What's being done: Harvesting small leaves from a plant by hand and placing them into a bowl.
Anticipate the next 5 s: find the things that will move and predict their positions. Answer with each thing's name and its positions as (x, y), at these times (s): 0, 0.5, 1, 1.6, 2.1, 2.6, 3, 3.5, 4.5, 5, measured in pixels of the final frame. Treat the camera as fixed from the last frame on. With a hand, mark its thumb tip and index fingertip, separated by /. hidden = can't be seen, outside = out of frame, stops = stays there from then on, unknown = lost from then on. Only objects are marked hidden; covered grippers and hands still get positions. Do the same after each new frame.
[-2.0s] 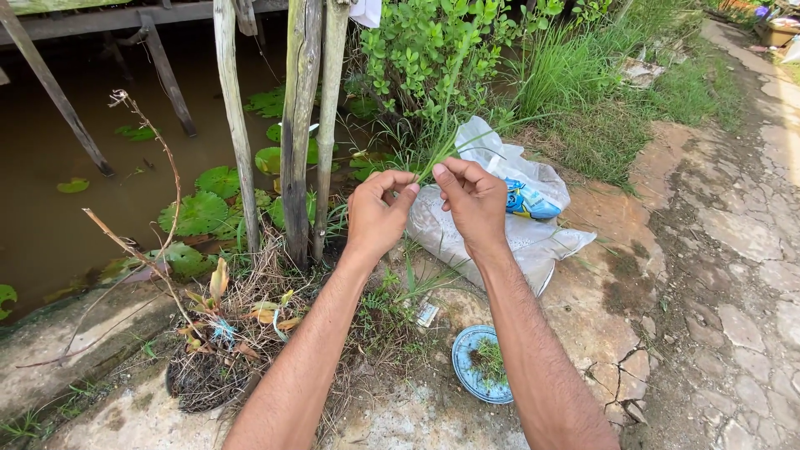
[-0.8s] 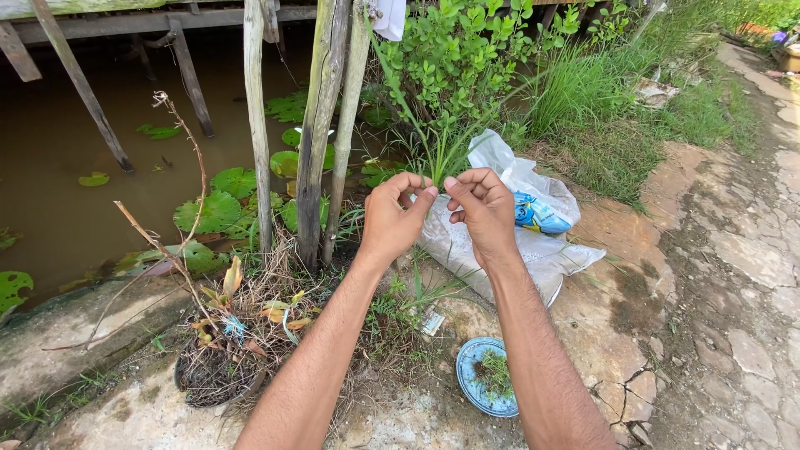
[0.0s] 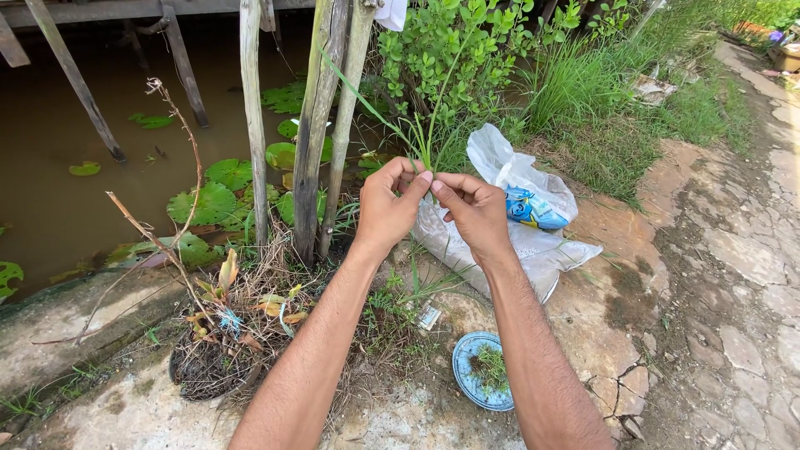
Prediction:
long-bladed green grass tuft: (425, 153) (415, 154) (426, 162) (416, 188) (424, 195) (419, 194) (417, 201) (424, 193) (408, 180) (397, 177)
left hand: (428, 176)/(424, 180) (420, 171)/(419, 172) (407, 167)/(399, 171) (407, 197)/(414, 192) (414, 198)/(417, 195) (415, 192)/(416, 187) (407, 198)/(409, 190) (406, 197)/(412, 183) (402, 176)/(403, 168) (386, 170)/(387, 162)
right hand: (435, 186)/(432, 179) (436, 183)/(433, 178) (440, 192)/(440, 190) (432, 202)/(432, 185) (431, 203)/(432, 195) (424, 195)/(422, 189) (431, 210)/(427, 204) (434, 202)/(432, 194) (408, 196)/(408, 183) (406, 195)/(405, 181)

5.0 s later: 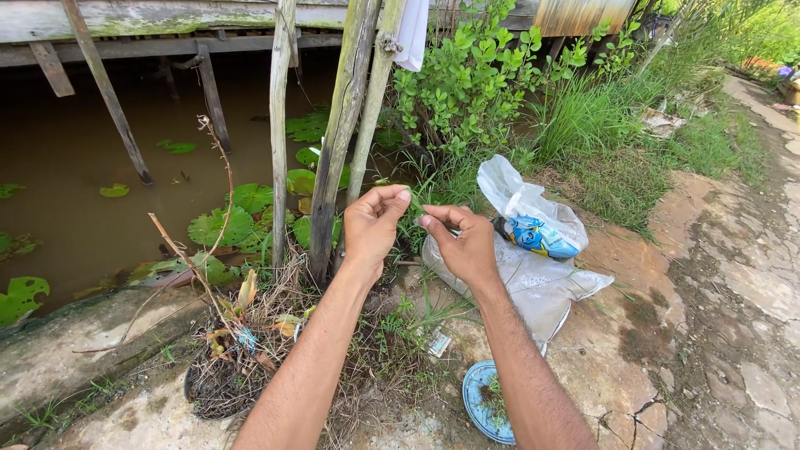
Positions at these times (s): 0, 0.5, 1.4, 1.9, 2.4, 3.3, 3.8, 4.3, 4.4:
long-bladed green grass tuft: (416, 204) (437, 223) (444, 208) (436, 217) (434, 211) (438, 214) (434, 222) stops
left hand: (406, 197)/(407, 190) (418, 231)/(430, 219) (438, 211)/(441, 204) (424, 213)/(430, 210) (421, 211)/(426, 205) (423, 221)/(431, 208) (420, 213)/(431, 241) (428, 220)/(434, 233) (430, 220)/(434, 230)
right hand: (425, 222)/(424, 208) (440, 229)/(440, 216) (450, 211)/(453, 202) (446, 220)/(437, 202) (435, 226)/(433, 203) (448, 210)/(440, 226) (441, 226)/(432, 216) (444, 223)/(442, 222) (443, 224)/(442, 223)

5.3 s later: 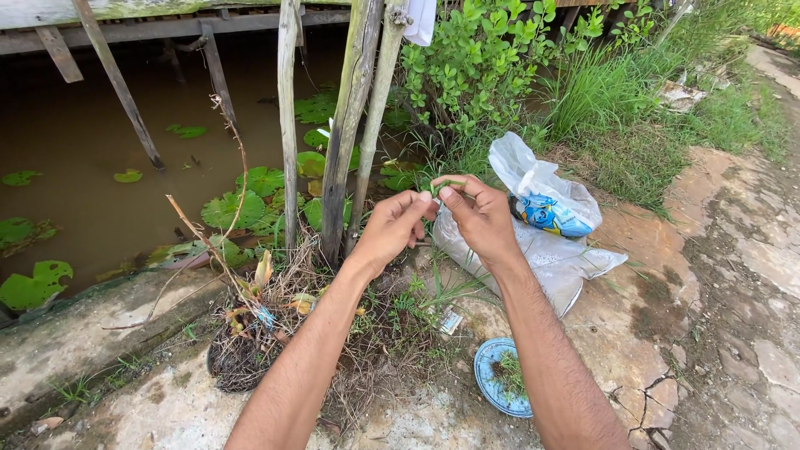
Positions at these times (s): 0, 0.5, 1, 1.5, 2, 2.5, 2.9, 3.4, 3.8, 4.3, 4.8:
long-bladed green grass tuft: (439, 189) (431, 203) (429, 200) (440, 199) (444, 203) (436, 204) (441, 201) (439, 205) (438, 208) (439, 204) (411, 206)
left hand: (428, 199)/(432, 209) (425, 201)/(428, 206) (426, 207)/(418, 203) (427, 196)/(443, 225) (440, 207)/(443, 216) (437, 210)/(427, 208) (426, 206)/(424, 203) (429, 201)/(442, 225) (431, 206)/(437, 215) (435, 207)/(428, 207) (405, 210)/(393, 207)
right hand: (443, 192)/(435, 184) (437, 200)/(432, 203) (439, 198)/(433, 196) (455, 196)/(442, 190) (452, 199)/(446, 204) (445, 203)/(441, 197) (451, 203)/(442, 192) (447, 205)/(436, 197) (447, 206)/(442, 208) (448, 201)/(445, 206) (423, 197)/(420, 203)

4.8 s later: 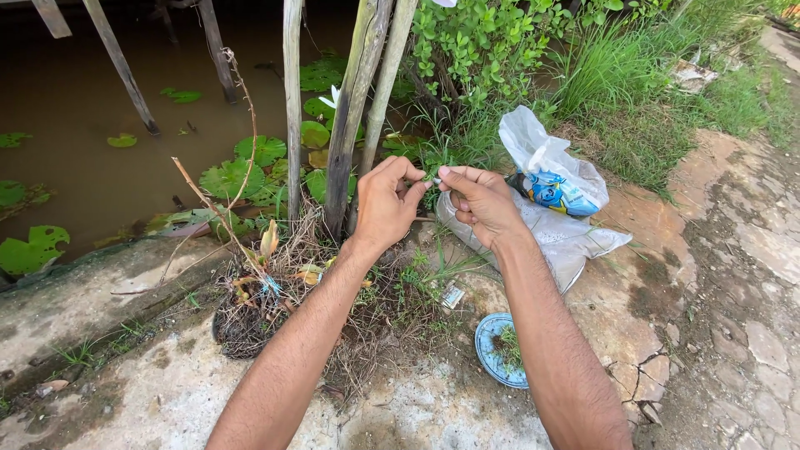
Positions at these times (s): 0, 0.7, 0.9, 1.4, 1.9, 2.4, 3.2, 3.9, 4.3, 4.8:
long-bladed green grass tuft: (434, 180) (517, 200) (535, 210) (541, 277) (522, 315) hidden hidden hidden hidden hidden
left hand: (428, 183)/(416, 180) (511, 208)/(507, 202) (530, 216)/(525, 213) (528, 267)/(529, 246) (512, 308)/(510, 298) (499, 300)/(498, 289) (450, 276)/(450, 254) (432, 310)/(428, 302) (429, 301)/(430, 287) (439, 304)/(426, 280)
right hand: (446, 171)/(442, 177) (526, 203)/(520, 206) (544, 212)/(538, 214) (549, 276)/(547, 277) (531, 315)/(531, 318) (534, 315)/(533, 310) (485, 303)/(486, 295) (456, 312)/(454, 308) (446, 300)/(440, 297) (436, 287)/(433, 285)

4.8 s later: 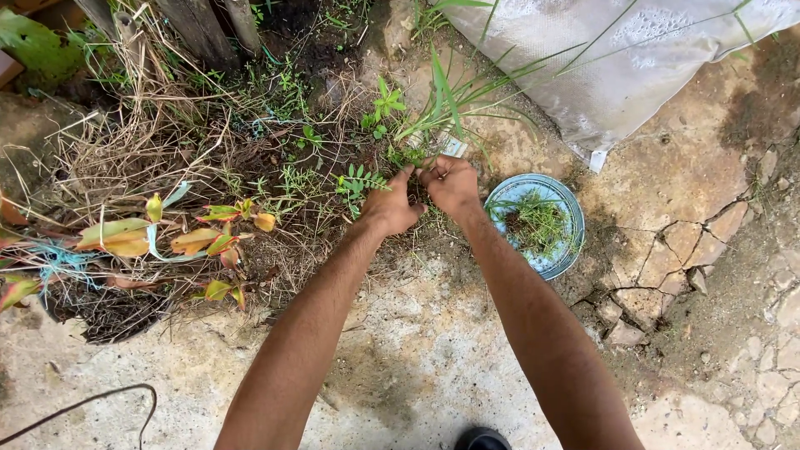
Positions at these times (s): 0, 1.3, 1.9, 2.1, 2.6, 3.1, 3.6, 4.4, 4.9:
small grass sprig with muddy roots: hidden (410, 183) (414, 198) (421, 203) (458, 171) (552, 62) (532, 101) (533, 84) (663, 17)
left hand: (424, 210)/(405, 164) (414, 203)/(403, 169) (418, 221)/(405, 182) (421, 231)/(410, 186) (433, 185)/(437, 165) (461, 95)/(443, 45) (519, 231)/(496, 142) (498, 190)/(472, 101) (457, 202)/(437, 147)
right hand: (421, 176)/(417, 173) (418, 176)/(416, 175) (423, 201)/(419, 199) (433, 211)/(432, 210) (468, 166)/(466, 162) (581, 56)/(570, 50) (555, 54)/(552, 25) (562, 40)/(542, 29) outside

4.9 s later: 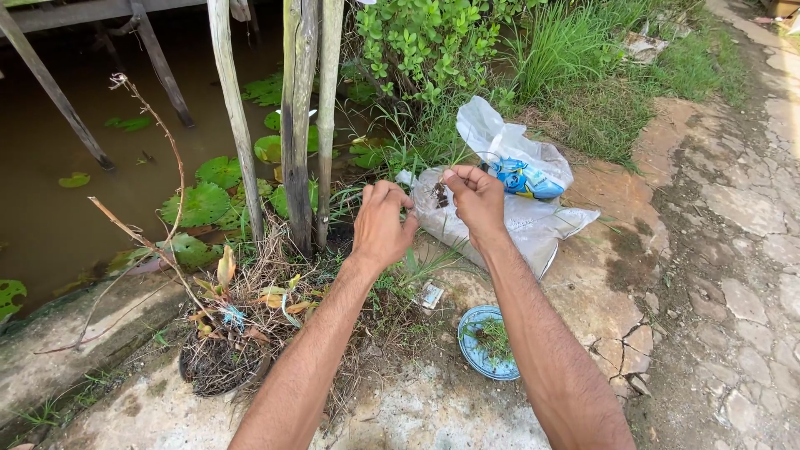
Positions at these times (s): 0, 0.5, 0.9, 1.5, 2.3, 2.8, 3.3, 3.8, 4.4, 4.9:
small grass sprig with muddy roots: (442, 185) (422, 188) (420, 190) (432, 177) (442, 181) (440, 184) (418, 193) (380, 168) (372, 166) (381, 165)
left hand: (411, 217)/(406, 206) (424, 199)/(410, 189) (420, 203)/(409, 194) (414, 222)/(403, 210) (407, 189)/(404, 178) (406, 180)/(396, 188) (419, 196)/(412, 190) (385, 175)/(384, 178) stops
right hand: (446, 174)/(444, 173) (427, 180)/(426, 178) (424, 181)/(422, 176) (438, 170)/(437, 165) (442, 178)/(442, 171) (443, 185)/(443, 172) (421, 200)/(420, 184) (424, 197)/(422, 188) (410, 199)/(406, 189) (390, 190)/(389, 183)

